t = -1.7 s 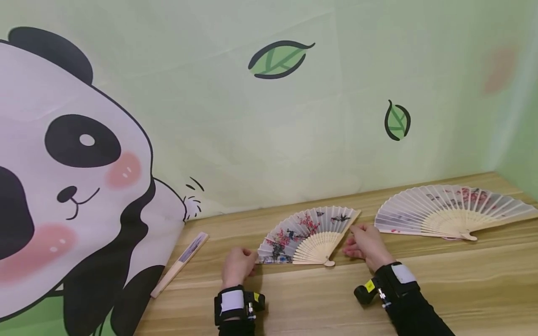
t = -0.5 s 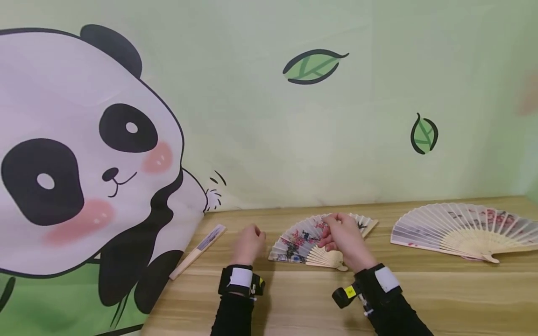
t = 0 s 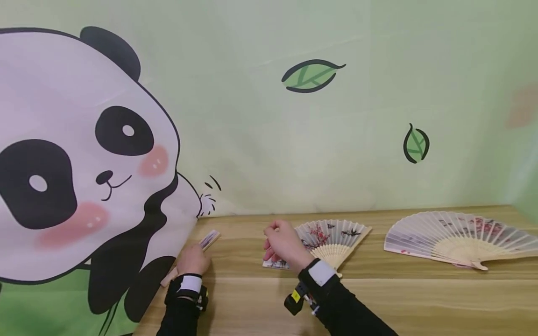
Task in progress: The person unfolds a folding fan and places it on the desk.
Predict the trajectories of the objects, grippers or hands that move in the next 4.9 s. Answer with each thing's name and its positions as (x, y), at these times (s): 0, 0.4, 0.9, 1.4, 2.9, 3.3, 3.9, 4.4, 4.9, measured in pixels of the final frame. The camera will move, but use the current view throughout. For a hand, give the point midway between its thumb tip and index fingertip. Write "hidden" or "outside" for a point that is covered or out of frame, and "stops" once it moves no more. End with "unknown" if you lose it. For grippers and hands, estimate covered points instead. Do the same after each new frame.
white floral folding fan with bamboo ribs: (195, 254) (193, 256) (196, 256) (205, 255) (351, 221) (351, 221) (348, 222) stops
left hand: (206, 248) (193, 254) (195, 255) (204, 253) (335, 220) (330, 218) (338, 219) (335, 219) (333, 223)
right hand: (262, 226) (236, 242) (230, 251) (239, 250) (336, 221) (340, 220) (339, 223) stops

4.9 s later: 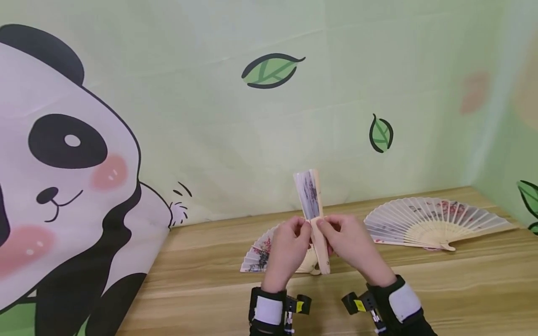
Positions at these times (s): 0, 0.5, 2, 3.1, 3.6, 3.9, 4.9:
white floral folding fan with bamboo ribs: (315, 219) (313, 220) (316, 209) (319, 201) stops
left hand: (305, 221) (304, 224) (301, 222) (298, 217) (297, 216) stops
right hand: (309, 220) (308, 220) (318, 213) (328, 209) stops

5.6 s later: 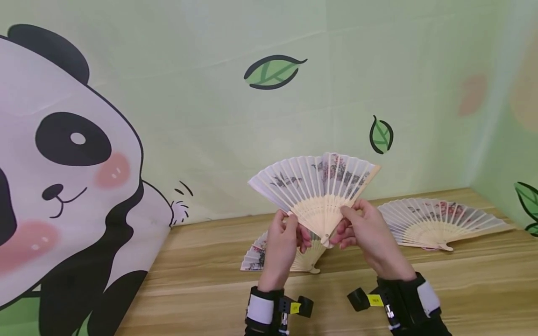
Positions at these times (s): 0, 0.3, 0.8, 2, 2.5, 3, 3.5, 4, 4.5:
white floral folding fan with bamboo ribs: (319, 194) (320, 189) (319, 184) (322, 182) (322, 182) (324, 184) (353, 215) (381, 262) hidden
left hand: (293, 212) (289, 210) (286, 206) (283, 206) (284, 206) (279, 204) (272, 240) (297, 279) unknown
right hand: (334, 206) (337, 202) (340, 200) (344, 196) (346, 196) (349, 194) (373, 218) (404, 267) unknown

